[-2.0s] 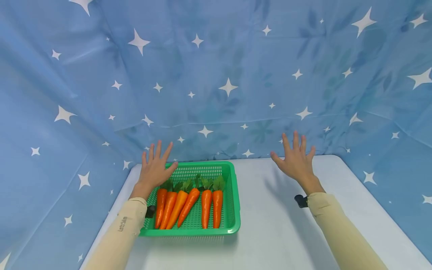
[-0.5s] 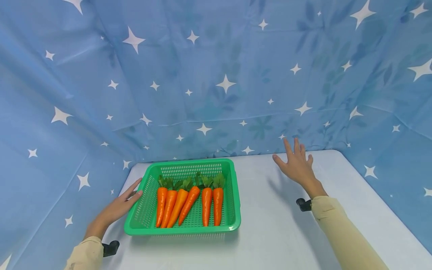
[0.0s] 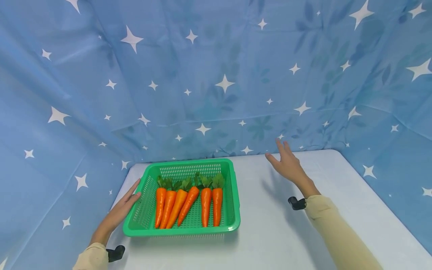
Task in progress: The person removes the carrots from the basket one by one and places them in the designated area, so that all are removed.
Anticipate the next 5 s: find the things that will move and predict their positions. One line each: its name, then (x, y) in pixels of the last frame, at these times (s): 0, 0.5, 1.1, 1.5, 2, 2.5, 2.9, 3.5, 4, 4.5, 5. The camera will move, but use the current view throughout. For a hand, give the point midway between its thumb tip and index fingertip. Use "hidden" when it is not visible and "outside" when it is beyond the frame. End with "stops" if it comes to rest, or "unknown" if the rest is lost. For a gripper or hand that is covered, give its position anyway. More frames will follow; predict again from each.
orange carrot with green leaves: (217, 202) (217, 202) (217, 202) (217, 202) (217, 202) (217, 202) (209, 203) (209, 204) (210, 203) (206, 199) (212, 190)
right hand: (275, 147) (261, 141) (233, 149) (217, 160) (210, 173) (210, 185) (210, 188) (216, 192) (215, 189) (211, 187) (212, 175)

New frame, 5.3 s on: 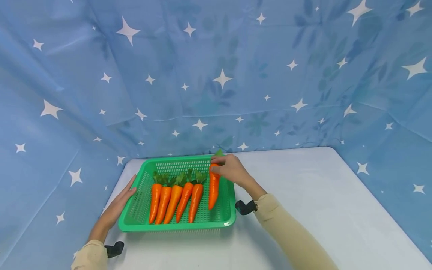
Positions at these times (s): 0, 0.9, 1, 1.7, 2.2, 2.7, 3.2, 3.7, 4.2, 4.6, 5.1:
orange carrot with green leaves: (214, 182) (241, 178) (244, 177) (250, 191) (245, 196) (244, 195) (241, 197) (236, 197) stops
right hand: (214, 166) (239, 163) (243, 164) (248, 178) (245, 185) (244, 185) (243, 182) (245, 178) (250, 168) (249, 163) (245, 158)

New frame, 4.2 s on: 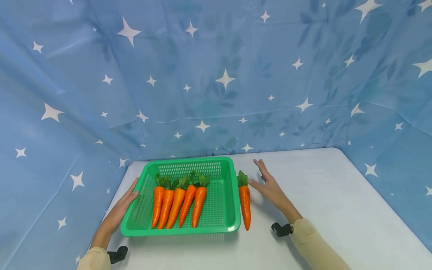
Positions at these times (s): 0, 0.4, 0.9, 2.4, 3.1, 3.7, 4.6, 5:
right hand: (254, 170) (253, 165) (249, 160) (222, 152) (204, 159) (198, 178) (197, 191) (198, 194)

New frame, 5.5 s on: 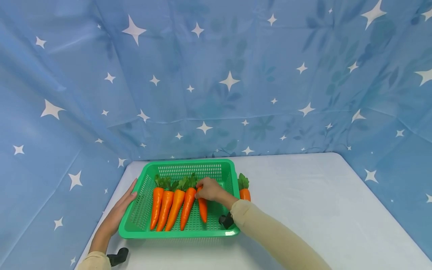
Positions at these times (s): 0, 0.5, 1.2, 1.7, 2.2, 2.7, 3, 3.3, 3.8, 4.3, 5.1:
orange carrot with green leaves: (202, 201) (202, 196) (206, 187) (222, 183) (242, 182) (256, 189) (261, 195) (261, 197) (259, 196) (257, 196) (255, 196)
right hand: (198, 193) (199, 187) (202, 178) (219, 171) (238, 170) (254, 176) (259, 183) (259, 186) (259, 187) (258, 188) (260, 180)

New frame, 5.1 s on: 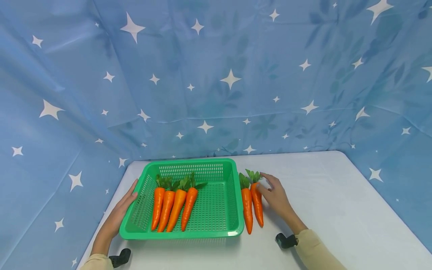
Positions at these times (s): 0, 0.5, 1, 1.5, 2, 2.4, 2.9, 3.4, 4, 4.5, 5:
right hand: (263, 180) (265, 166) (259, 151) (240, 145) (222, 147) (210, 153) (195, 162) (190, 175) (190, 186) (189, 193) (191, 197)

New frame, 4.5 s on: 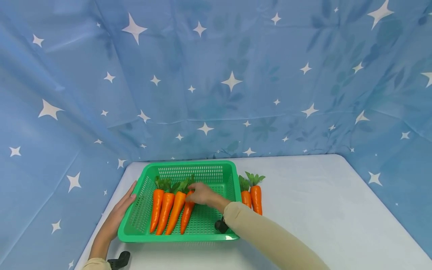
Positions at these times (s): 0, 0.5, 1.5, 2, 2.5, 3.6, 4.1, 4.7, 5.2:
orange carrot with green leaves: (188, 208) (189, 208) (191, 207) (194, 202) (207, 193) (261, 188) (273, 198) (268, 201) (268, 202)
right hand: (188, 195) (190, 199) (190, 196) (196, 190) (208, 179) (262, 174) (274, 185) (269, 189) (268, 187)

